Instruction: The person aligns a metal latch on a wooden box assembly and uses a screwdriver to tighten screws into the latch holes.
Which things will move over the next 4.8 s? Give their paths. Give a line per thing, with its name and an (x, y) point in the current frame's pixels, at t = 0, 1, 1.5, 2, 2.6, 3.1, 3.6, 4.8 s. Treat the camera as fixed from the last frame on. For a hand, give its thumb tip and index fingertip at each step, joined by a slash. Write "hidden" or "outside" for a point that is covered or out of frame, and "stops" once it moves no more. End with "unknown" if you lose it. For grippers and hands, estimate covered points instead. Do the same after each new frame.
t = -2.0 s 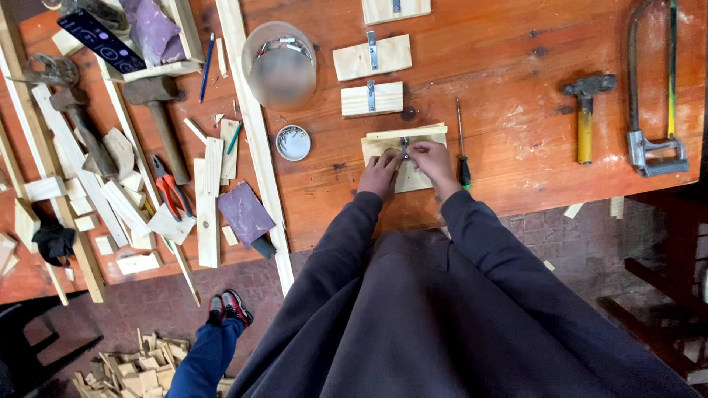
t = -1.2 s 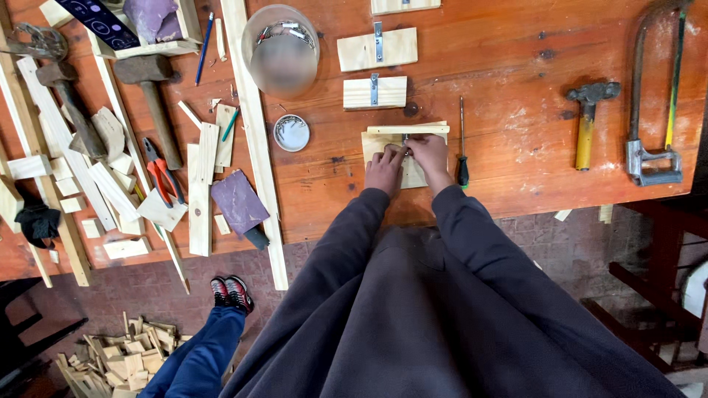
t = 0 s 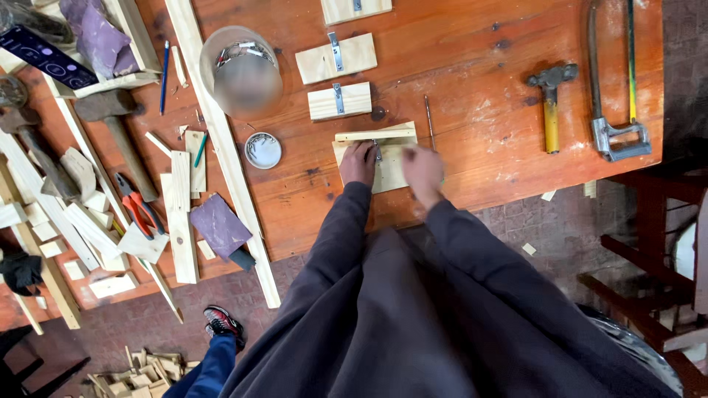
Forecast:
screwdriver with black and green handle: (430, 135) (399, 162) (399, 164) (380, 147) (386, 149) (372, 145) (382, 147) (369, 157)
right hand: (401, 150)/(403, 155) (414, 172)/(416, 169) (411, 174)/(416, 170) (395, 155)/(393, 153) (406, 159)/(398, 156) (391, 155)/(376, 152) (391, 157)/(380, 144) (381, 162)/(379, 164)

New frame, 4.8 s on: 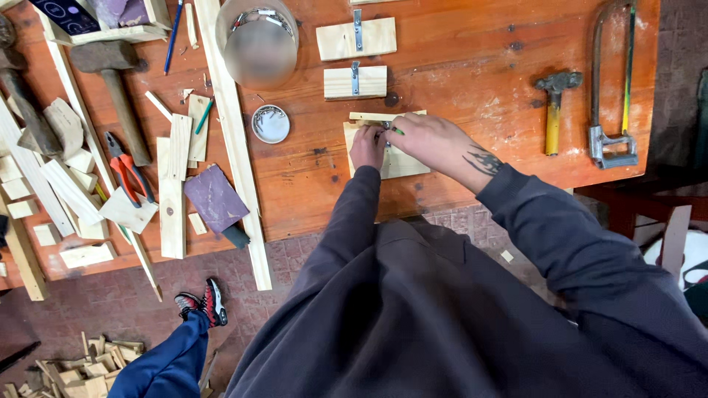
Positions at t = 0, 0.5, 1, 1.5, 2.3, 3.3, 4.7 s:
screwdriver with black and green handle: (393, 129) (387, 127) (394, 127) (389, 124) (400, 129) (390, 127) (468, 120)
left hand: (385, 136)/(382, 133) (385, 135)/(382, 133) (389, 136)/(387, 134) (388, 136)/(386, 134) (390, 137)/(388, 134) (387, 135)/(386, 132) (364, 126)/(363, 116)
right hand: (402, 137)/(399, 139) (398, 130)/(396, 135) (409, 123)/(409, 129) (410, 133)/(410, 136) (419, 136)/(419, 136) (405, 129)/(406, 138) (411, 125)/(405, 103)

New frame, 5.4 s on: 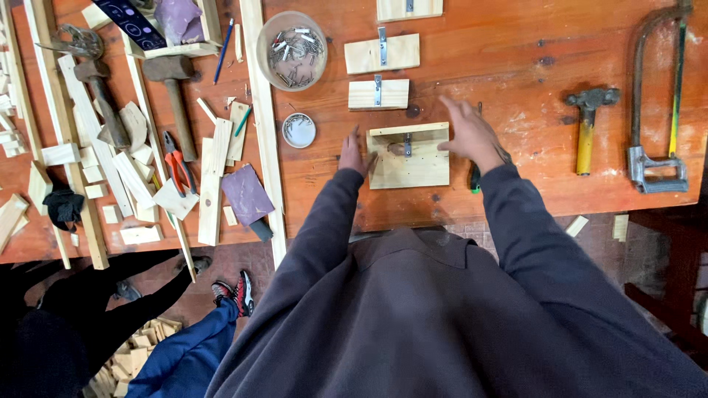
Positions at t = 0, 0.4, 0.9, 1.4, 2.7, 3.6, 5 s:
wooden box assembly with metal bracket: (408, 157) (408, 157) (408, 157) (408, 157) (412, 153) (387, 162) (395, 165)
small wooden panel with metal bracket: (378, 94) (378, 94) (379, 91) (385, 106) (361, 168) (354, 133) (385, 133)
left hand: (374, 153)/(356, 124) (373, 196)/(378, 183) (372, 207)/(373, 195) (351, 155)/(357, 150) (373, 182)/(354, 170) (346, 154)/(343, 142) (374, 162)/(350, 151)
right hand: (438, 149)/(442, 97) (433, 160)/(440, 157) (395, 112)/(391, 77) (404, 138)/(407, 95) (438, 164)/(450, 157) (406, 157)/(423, 129) (399, 153)/(425, 126)

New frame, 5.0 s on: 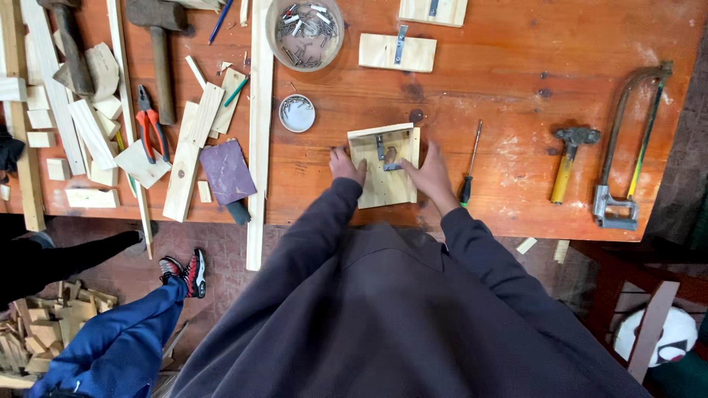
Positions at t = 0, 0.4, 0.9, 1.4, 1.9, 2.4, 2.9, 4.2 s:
left hand: (365, 162)/(342, 147) (383, 183)/(381, 161) (386, 183)/(381, 159) (384, 178)/(382, 158) (382, 179)/(384, 157) (382, 177)/(381, 153) (381, 177)/(383, 155) (381, 174)/(387, 158)
right hand: (399, 161)/(427, 138) (387, 144)/(376, 128) (387, 135)/(379, 126) (385, 138)/(381, 129) stops

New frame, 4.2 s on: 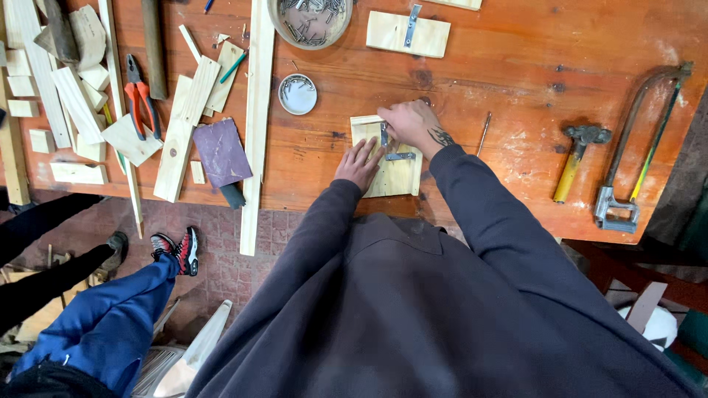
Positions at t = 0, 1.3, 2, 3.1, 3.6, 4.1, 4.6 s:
wooden box assembly with metal bracket: (388, 160) (388, 161) (385, 179) (392, 163) (391, 161) (389, 163) (385, 161)
left hand: (379, 165)/(386, 148) (371, 154)/(378, 145) (367, 156)/(369, 153) (369, 152)/(378, 145) (376, 146)/(378, 145) (381, 146)/(380, 143) (382, 149)/(382, 143)
right hand: (390, 128)/(387, 120) (382, 126)/(380, 103) (301, 80)/(300, 86) (389, 144)/(387, 143) (392, 141)/(389, 143) (391, 143)/(387, 148) (387, 145)/(387, 152)

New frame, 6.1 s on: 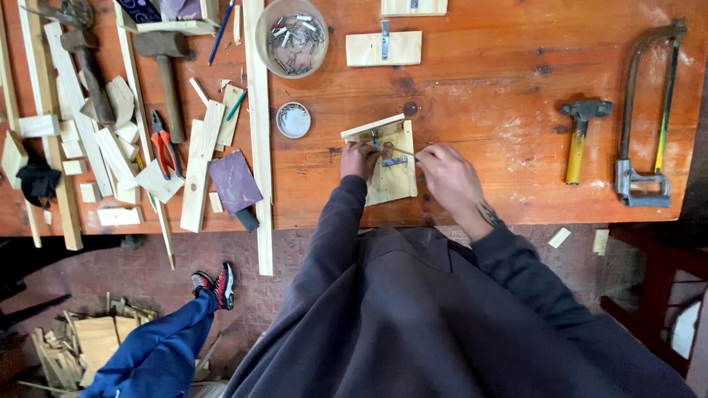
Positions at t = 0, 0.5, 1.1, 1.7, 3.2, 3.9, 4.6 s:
screwdriver with black and green handle: (410, 155) (402, 158) (399, 162) (392, 160) (377, 162) (367, 156) (372, 157)
right hand: (420, 162)/(416, 159) (409, 166)/(407, 162) (408, 171)/(406, 166) (404, 170)/(401, 167) (378, 169)/(395, 171) (382, 161)/(376, 160) (399, 181)/(379, 169)

